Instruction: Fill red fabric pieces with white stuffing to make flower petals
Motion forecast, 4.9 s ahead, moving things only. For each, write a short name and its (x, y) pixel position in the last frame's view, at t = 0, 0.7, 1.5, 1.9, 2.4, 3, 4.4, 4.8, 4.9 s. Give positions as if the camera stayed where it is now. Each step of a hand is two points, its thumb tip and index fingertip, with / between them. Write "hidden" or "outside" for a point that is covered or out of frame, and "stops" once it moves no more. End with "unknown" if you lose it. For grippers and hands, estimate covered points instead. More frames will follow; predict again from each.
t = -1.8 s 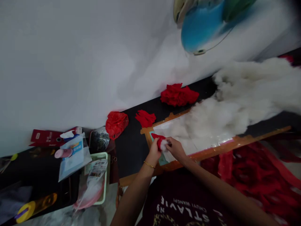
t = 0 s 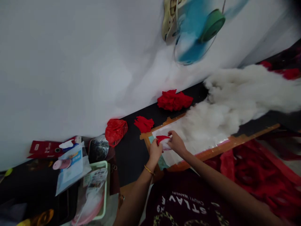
red fabric petal piece: (162, 139) (163, 137) (162, 141) (152, 147) (156, 144) (158, 145) (157, 140) (157, 140) (159, 140)
left hand: (160, 144)/(161, 141) (168, 145)/(167, 136) (170, 150)/(167, 140) (149, 142)/(154, 143) (154, 139)/(157, 137) (155, 140)/(159, 140) (159, 136)/(158, 134) (153, 132)/(157, 135) (156, 133)/(160, 135)
right hand: (170, 141)/(168, 134) (170, 146)/(166, 146) (170, 146)/(166, 148) (160, 156)/(156, 155) (163, 158)/(156, 150) (167, 158)/(158, 148) (164, 153)/(157, 146) (167, 150)/(161, 148) (165, 150)/(160, 148)

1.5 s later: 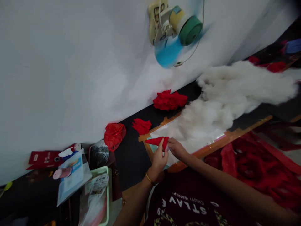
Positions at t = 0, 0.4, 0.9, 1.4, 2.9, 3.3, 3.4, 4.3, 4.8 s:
red fabric petal piece: (159, 141) (149, 148) (153, 144) (155, 145) (154, 140) (153, 141) (156, 141) (155, 142) (159, 141)
left hand: (167, 150)/(164, 140) (146, 143)/(151, 144) (150, 140)/(153, 138) (151, 141)/(155, 140) (154, 136)/(154, 135) (149, 134)/(154, 135) (152, 134)/(156, 135) (153, 135)/(157, 135) (165, 141)/(161, 139)
right hand: (167, 146)/(163, 148) (157, 156)/(153, 156) (161, 158)/(153, 151) (164, 157)/(154, 148) (161, 153)/(154, 147) (164, 150)/(158, 148) (162, 150)/(157, 149) (170, 155)/(161, 149) (171, 159)/(165, 153)

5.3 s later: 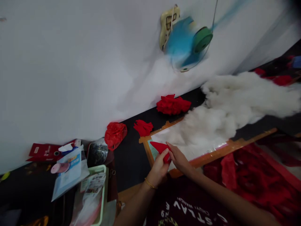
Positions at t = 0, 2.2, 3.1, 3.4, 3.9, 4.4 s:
left hand: (168, 149)/(167, 147) (146, 134)/(143, 128) (144, 132)/(142, 131) (138, 132)/(138, 133) (134, 141)/(135, 140) (145, 145)/(147, 144)
right hand: (169, 151)/(165, 143) (214, 165)/(208, 162) (181, 147)/(178, 147) (180, 146)/(179, 141) (179, 143)/(177, 137) (176, 149)/(170, 144)

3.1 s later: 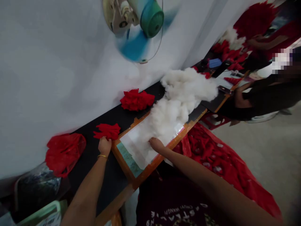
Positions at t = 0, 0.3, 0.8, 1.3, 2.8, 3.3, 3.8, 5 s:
red fabric petal piece: hidden hidden (109, 173) (101, 178) (120, 155) (120, 155) (120, 155) (131, 159)
fluffy tuft of white stuffing: hidden hidden hidden hidden (137, 139) (144, 130) (144, 146) (147, 149)
left hand: (109, 138)/(106, 137) (100, 142)/(100, 142) (94, 156)/(95, 154) (111, 156)/(113, 153) (134, 145)/(133, 146) (136, 135)/(131, 131) (140, 145)/(140, 146) (138, 167)/(132, 161)
right hand: (151, 142)/(148, 143) (150, 142)/(148, 137) (148, 139)/(146, 134) (147, 146)/(140, 143) (140, 130)/(145, 135) (157, 126)/(158, 128) (149, 139)/(150, 141) (153, 150)/(155, 149)

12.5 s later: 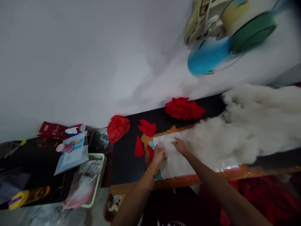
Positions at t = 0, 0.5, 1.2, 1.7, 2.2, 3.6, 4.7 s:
fluffy tuft of white stuffing: (168, 146) (170, 147) (169, 155) (171, 151) (170, 151) (169, 152) (171, 154)
left hand: (165, 148)/(161, 145) (165, 148)/(163, 150) (162, 151)/(163, 153) (168, 153)/(173, 155) unknown
right hand: (173, 142)/(170, 139) (178, 143)/(174, 139) (172, 151)/(172, 152) (171, 148)/(169, 147) (177, 149)/(170, 146) (173, 151)/(171, 152) (178, 151)/(176, 150)

